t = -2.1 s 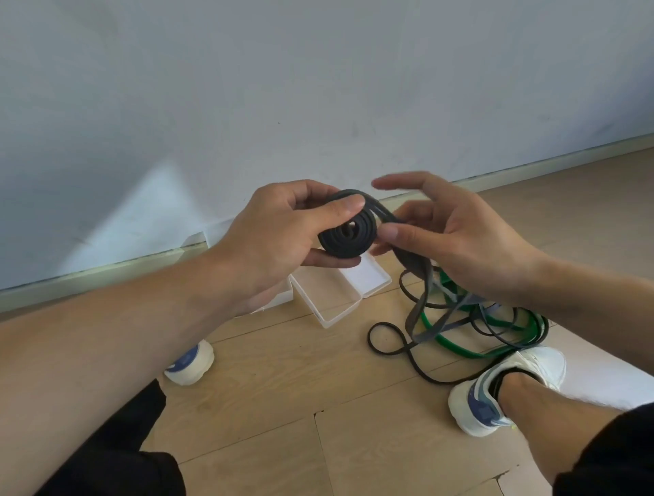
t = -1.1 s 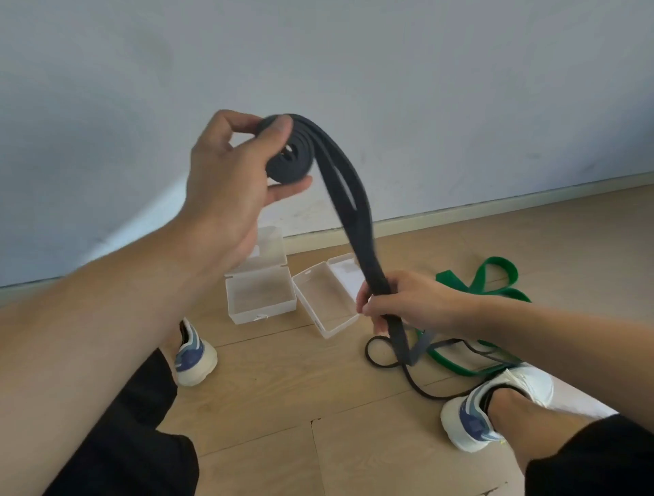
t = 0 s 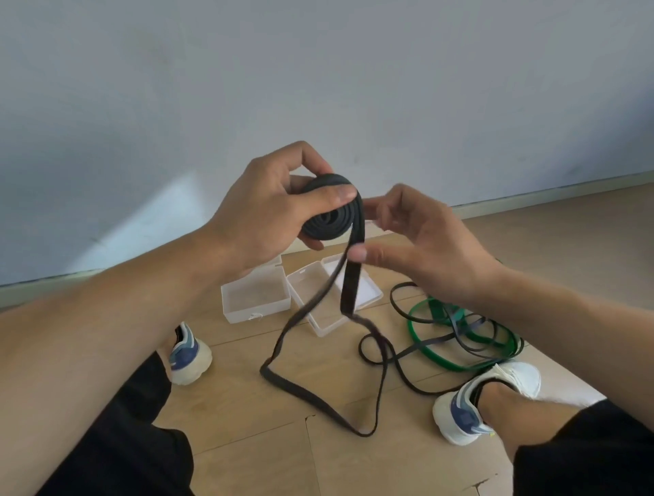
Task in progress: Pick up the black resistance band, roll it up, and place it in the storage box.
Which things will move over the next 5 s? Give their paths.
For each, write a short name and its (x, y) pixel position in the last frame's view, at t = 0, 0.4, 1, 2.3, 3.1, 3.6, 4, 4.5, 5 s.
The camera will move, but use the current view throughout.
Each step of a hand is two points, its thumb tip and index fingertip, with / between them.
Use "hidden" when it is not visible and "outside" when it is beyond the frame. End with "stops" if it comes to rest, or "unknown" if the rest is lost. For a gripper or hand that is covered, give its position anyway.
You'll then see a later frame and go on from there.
black resistance band: (331, 212) (350, 205) (380, 256) (334, 231) (325, 262) (307, 267) (321, 262) (335, 290) (330, 256)
left hand: (354, 191)/(334, 189) (348, 187)/(342, 184) (386, 279)/(379, 254) (319, 231)/(317, 219) (342, 275)/(337, 255) (323, 283)/(326, 263) (326, 271)/(330, 254) (336, 311)/(340, 279) (327, 263)/(319, 247)
right hand: (347, 257)/(376, 234) (364, 233)/(380, 228) (392, 267)/(390, 253) (350, 245)/(367, 238) (337, 270)/(339, 255) (340, 280)/(346, 258) (334, 283)/(350, 264) (344, 303)/(346, 289) (340, 273)/(363, 258)

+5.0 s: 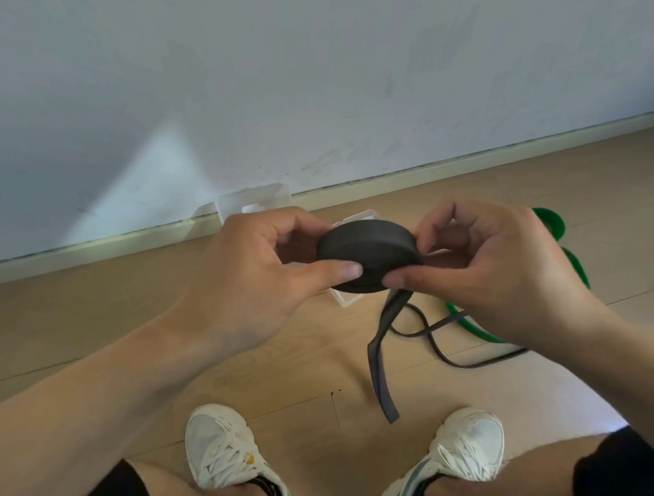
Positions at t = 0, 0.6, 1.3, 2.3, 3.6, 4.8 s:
black resistance band: (369, 256) (357, 278) (358, 305) (366, 303) (355, 322) (348, 296)
left hand: (366, 268)/(352, 242) (366, 297)/(372, 277) (366, 310)/(372, 315) (361, 321)/(381, 303) (381, 353)/(357, 331) (368, 285)/(365, 268)
right hand: (386, 282)/(419, 257) (372, 296)/(412, 276) (378, 327)/(378, 318) (380, 317)/(414, 302) (360, 341)/(357, 319) (393, 316)/(404, 288)

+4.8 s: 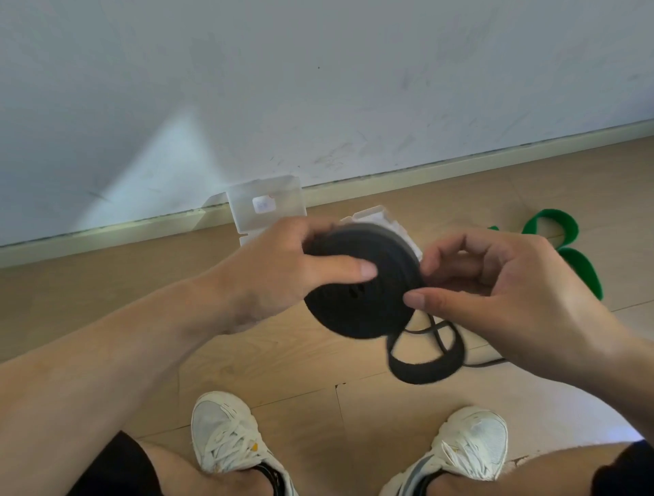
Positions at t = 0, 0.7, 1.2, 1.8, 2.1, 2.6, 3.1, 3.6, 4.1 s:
black resistance band: (363, 284) (369, 265) (339, 216) (270, 204) (300, 232) (279, 251) (277, 247) stops
left hand: (384, 275)/(380, 258) (349, 222)/(370, 234) (304, 182)/(335, 194) (220, 173)/(244, 188) (224, 207)/(253, 231) (247, 261)/(241, 248) (259, 262)/(236, 237) (260, 259)/(243, 253) (265, 261)/(245, 258)
right hand: (409, 305)/(420, 278) (422, 252)/(415, 217) (401, 212)/(394, 187) (283, 244)/(323, 171) (306, 252)/(333, 208) (283, 252)/(295, 242) (285, 246)/(292, 244) (279, 251)/(298, 253) (271, 265)/(290, 258)

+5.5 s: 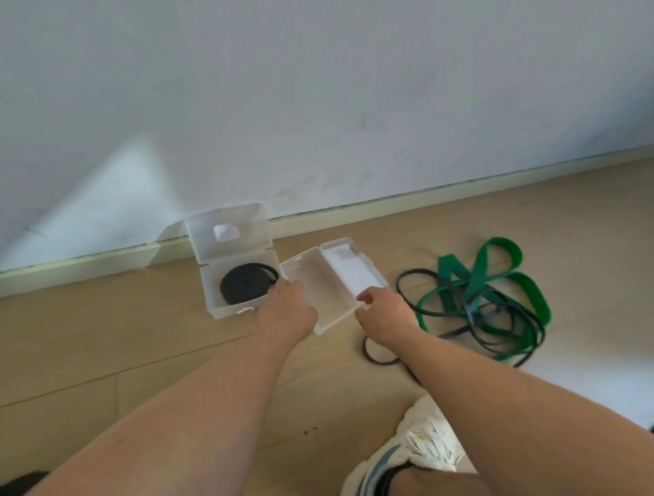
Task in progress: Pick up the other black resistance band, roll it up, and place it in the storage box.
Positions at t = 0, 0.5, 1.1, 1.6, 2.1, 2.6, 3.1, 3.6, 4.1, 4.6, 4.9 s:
black resistance band: (465, 317) (474, 331) (455, 322) (552, 326) (366, 474) (306, 311) (580, 218) (432, 351) (350, 377) (315, 327) (331, 320)
left hand: (306, 308)/(299, 290) (403, 341)/(400, 319) (407, 260)/(403, 278) (529, 199)/(458, 272) (489, 155)/(365, 232) (24, 36)/(64, 85) (312, 219)/(269, 236) (361, 240)/(322, 226) (343, 200)/(280, 207) (306, 174)/(285, 190) (294, 170)/(280, 206)
right hand: (361, 309)/(358, 295) (461, 331)/(484, 296) (379, 332)/(377, 319) (406, 273)/(435, 283) (279, 348)/(280, 297) (397, 405)/(403, 407) outside (568, 327)/(541, 293) (289, 268)/(312, 232) (286, 234)/(286, 217) (302, 209)/(299, 195)

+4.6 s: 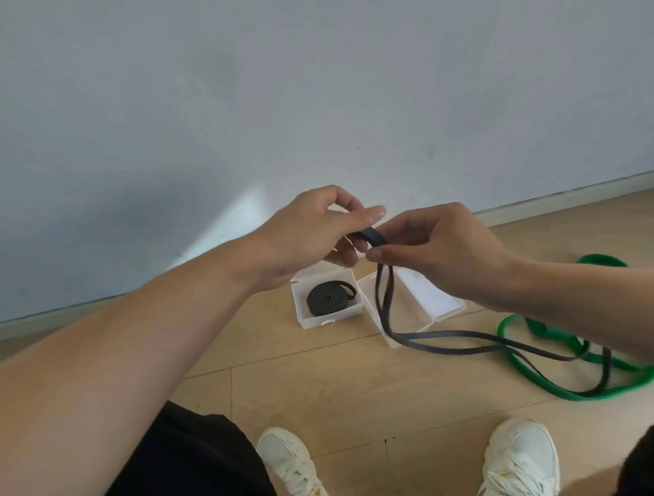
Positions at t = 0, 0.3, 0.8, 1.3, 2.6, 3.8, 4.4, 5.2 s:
black resistance band: (393, 322) (404, 317) (423, 313) (424, 314) (440, 306) (446, 301) (450, 288) (461, 286)
left hand: (383, 210)/(367, 222) (375, 209)/(363, 233) (390, 207)/(376, 227) (386, 225)/(388, 241) (405, 212)/(393, 237) (433, 225)/(409, 241) (404, 209)/(415, 244) (434, 217)/(428, 240)
right hand: (369, 254)/(368, 242) (380, 236)/(378, 226) (388, 229)/(381, 212) (384, 236)/(383, 220) (400, 217)/(389, 220) (400, 220)/(386, 165) (385, 233)/(376, 135) (406, 224)/(406, 213)

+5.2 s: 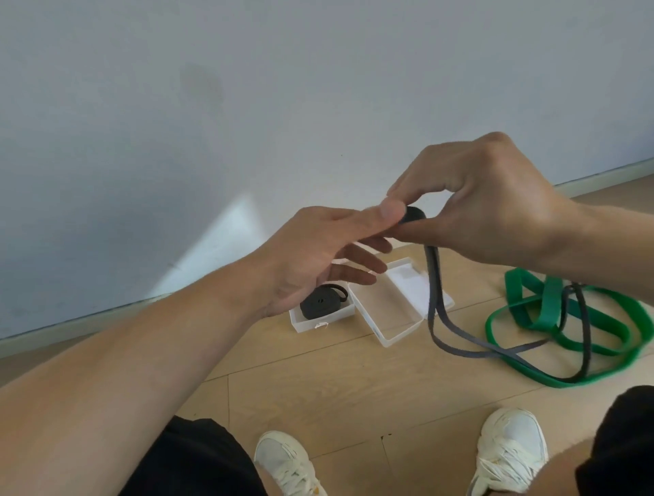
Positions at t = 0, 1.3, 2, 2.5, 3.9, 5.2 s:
black resistance band: (433, 276) (398, 203) (378, 200) (402, 220) (380, 204) (396, 232)
left hand: (404, 214)/(404, 236) (383, 190)/(413, 221) (362, 194)/(403, 224) (394, 217)/(395, 250) (373, 199)/(373, 204) (400, 246)/(385, 234)
right hand: (381, 222)/(381, 213) (375, 222)/(370, 209) (381, 230)/(369, 203) (371, 231)/(371, 227) (413, 218)/(393, 182) (401, 234)/(421, 208)

